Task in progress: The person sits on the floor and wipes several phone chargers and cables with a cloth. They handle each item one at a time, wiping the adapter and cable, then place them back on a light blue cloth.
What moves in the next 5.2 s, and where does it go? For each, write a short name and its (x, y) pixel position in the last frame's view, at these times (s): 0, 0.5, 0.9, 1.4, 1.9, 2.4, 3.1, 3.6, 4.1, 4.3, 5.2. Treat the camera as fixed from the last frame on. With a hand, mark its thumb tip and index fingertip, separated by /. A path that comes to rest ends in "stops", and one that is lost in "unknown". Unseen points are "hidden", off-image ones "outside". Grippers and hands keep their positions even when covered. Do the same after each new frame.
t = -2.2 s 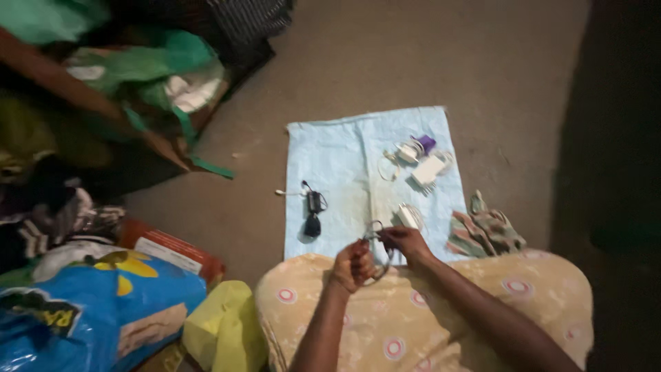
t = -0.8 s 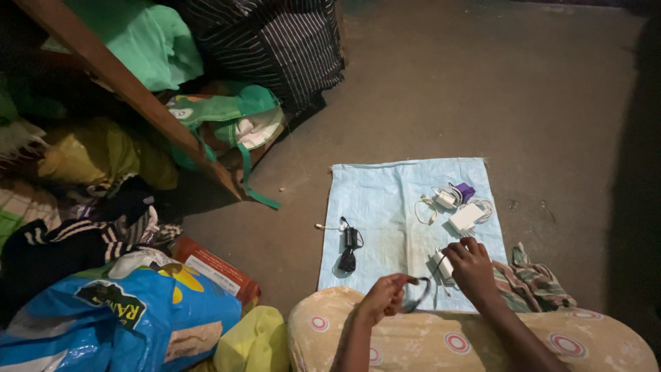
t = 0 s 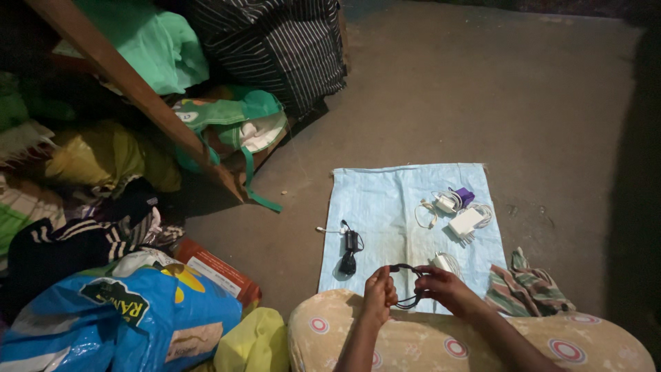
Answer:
left hand: (385, 268)/(391, 274) (386, 268)/(391, 277) (386, 268)/(392, 277) (386, 268)/(396, 276) (397, 282)/(405, 269) (395, 280)/(388, 278) (400, 278)/(400, 278) (393, 277)/(392, 276) (390, 275)/(391, 275) (392, 276)/(393, 276) (395, 279)/(398, 276)
right hand: (425, 281)/(418, 271) (420, 291)/(417, 275) (422, 296)/(420, 281) (437, 288)/(424, 274) (432, 280)/(425, 275) (428, 287)/(421, 280) (438, 275)/(434, 267) (433, 282)/(430, 266) stops

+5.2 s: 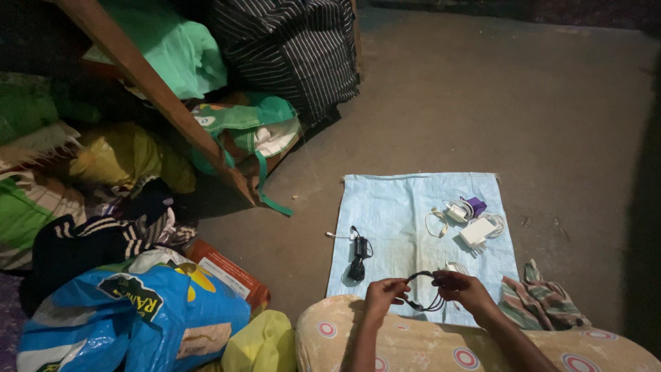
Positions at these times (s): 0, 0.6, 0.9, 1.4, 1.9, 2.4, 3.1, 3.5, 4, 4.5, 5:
black coiled cable: (423, 290) (429, 296) (425, 293) (423, 288) (423, 288) (416, 290) (420, 290) (420, 283) (421, 283) (418, 280) (412, 277)
left hand: (403, 285)/(406, 282) (413, 304)/(416, 294) (410, 297)/(408, 287) (412, 296)/(411, 289) (411, 293)/(409, 288) (403, 288)/(401, 287) (412, 307)/(416, 302) (408, 292)/(407, 291) (409, 292)/(408, 289) (403, 286)/(402, 284) (398, 279)/(396, 276)

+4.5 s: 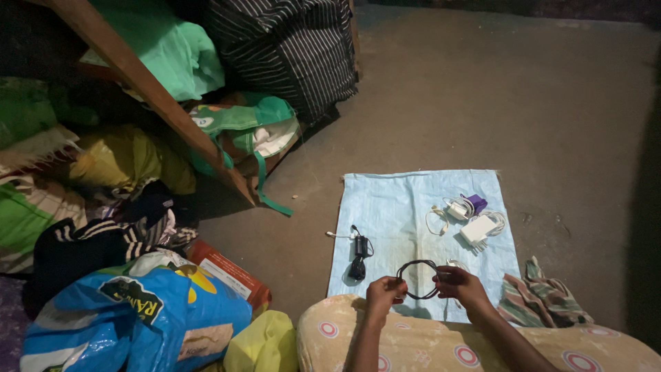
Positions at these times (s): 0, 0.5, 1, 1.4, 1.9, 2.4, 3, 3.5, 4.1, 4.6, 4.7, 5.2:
black coiled cable: (418, 279) (412, 276) (363, 242) (356, 242) (359, 255) stops
short white cable: (437, 221) (437, 221) (437, 221) (437, 221) (437, 221) (438, 233) (377, 275) (384, 271) (367, 262) (396, 274) (402, 277) (434, 290)
striped wiping cloth: (541, 299) (541, 299) (541, 299) (541, 299) (541, 299) (541, 299) (541, 299) (541, 299) (531, 301) (452, 296) (424, 296) (460, 282)
left hand: (404, 285)/(403, 284) (398, 278)/(397, 275) (352, 244)/(351, 242) (350, 252)/(340, 251) (446, 246)/(451, 233) (439, 243)/(439, 241) (362, 273)/(363, 269) (375, 272)/(379, 266) (382, 276)/(385, 258) (414, 289)/(421, 286) (430, 304)/(426, 295) (412, 296)/(415, 301)
right hand: (440, 285)/(438, 270) (437, 283)/(433, 271) (440, 274)/(434, 268) (493, 258)/(487, 247) (468, 295)/(466, 281) (469, 293)/(467, 277) (468, 294)/(469, 278) (545, 266)/(573, 260) (526, 273)/(534, 266) (471, 291)/(466, 270) (441, 309)/(434, 282) (466, 269)/(461, 267)

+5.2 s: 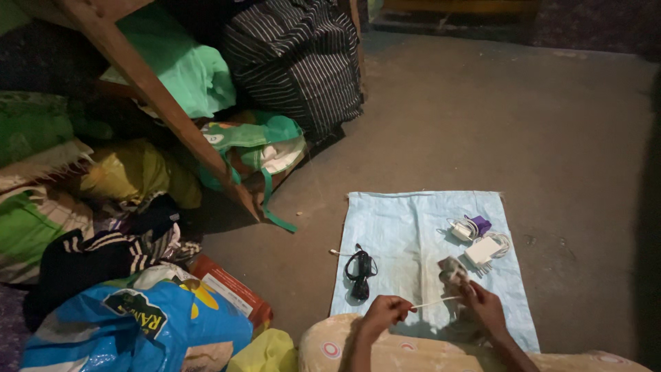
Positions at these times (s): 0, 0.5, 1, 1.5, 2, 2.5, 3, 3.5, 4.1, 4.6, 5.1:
short white cable: (434, 302) (426, 287) (398, 272) hidden hidden hidden hidden hidden (406, 283) (401, 289) (403, 283)
striped wiping cloth: (460, 295) (469, 300) (492, 293) (464, 307) (470, 310) (476, 312) (476, 307) (480, 307) (472, 305) (470, 303) (474, 307)
left hand: (412, 308)/(415, 313) (401, 297)/(404, 299) (369, 278)/(375, 283) (424, 323)/(431, 317) (414, 318)/(412, 298) (415, 316)/(414, 310) (420, 315)/(424, 322) (422, 314)/(425, 320) (348, 269)/(352, 275) (342, 272)/(343, 272) (343, 273)/(344, 275)
right hand: (466, 282)/(461, 279) (503, 272)/(479, 269) (526, 269)/(524, 272) (437, 313)/(437, 295) (424, 321)/(415, 310) (426, 325)/(429, 321) (430, 320)/(428, 311) (431, 320)/(431, 318) (468, 299)/(468, 297) (470, 318)/(453, 303) (468, 298)/(469, 291)

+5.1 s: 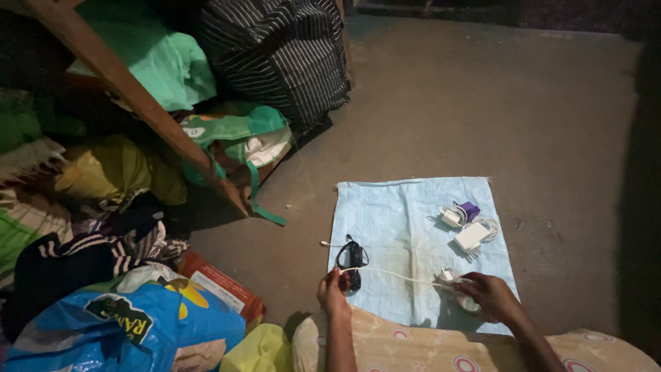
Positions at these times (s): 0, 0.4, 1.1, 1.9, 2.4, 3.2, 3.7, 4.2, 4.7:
short white cable: (395, 275) (397, 270) (420, 276) (425, 286) (433, 276) (417, 305) (407, 299) (401, 273) (340, 253)
striped wiping cloth: (465, 295) (466, 292) (481, 286) (464, 294) (465, 296) (471, 297) (472, 297) (469, 294) (497, 292)
left hand: (335, 266)/(336, 268) (339, 269)/(338, 270) (395, 307)/(397, 290) (418, 293)/(414, 294) (417, 296)/(416, 276) (410, 305)/(410, 295) (396, 302)/(395, 292) (350, 275)/(347, 268) (331, 268)/(328, 267)
right hand: (458, 286)/(460, 279) (469, 279)/(467, 275) (493, 259)/(491, 251) (442, 279)/(427, 286) (437, 282)/(435, 299) (422, 302)/(424, 309) (423, 305)/(421, 307) (469, 280)/(465, 285) (499, 298)/(515, 294)

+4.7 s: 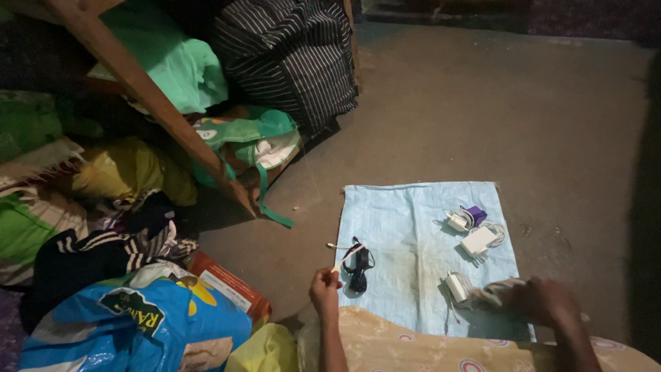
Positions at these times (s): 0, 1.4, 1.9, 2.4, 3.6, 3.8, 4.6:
short white cable: (346, 256) (407, 296) (428, 318) (426, 310) (424, 302) (427, 296) (420, 299)
striped wiping cloth: (504, 298) (530, 304) stops
left hand: (337, 271)/(334, 269) (410, 296)/(407, 298) (427, 314)/(431, 325) (413, 299)/(423, 306) (408, 289)/(414, 300) (411, 297)/(426, 295) (420, 307)/(418, 296)
right hand: (506, 303)/(523, 300) (431, 322)/(418, 307) (443, 307)/(430, 297) (439, 303)/(431, 293) (437, 298)/(434, 292) (442, 291)/(440, 288) (433, 301)/(433, 295)

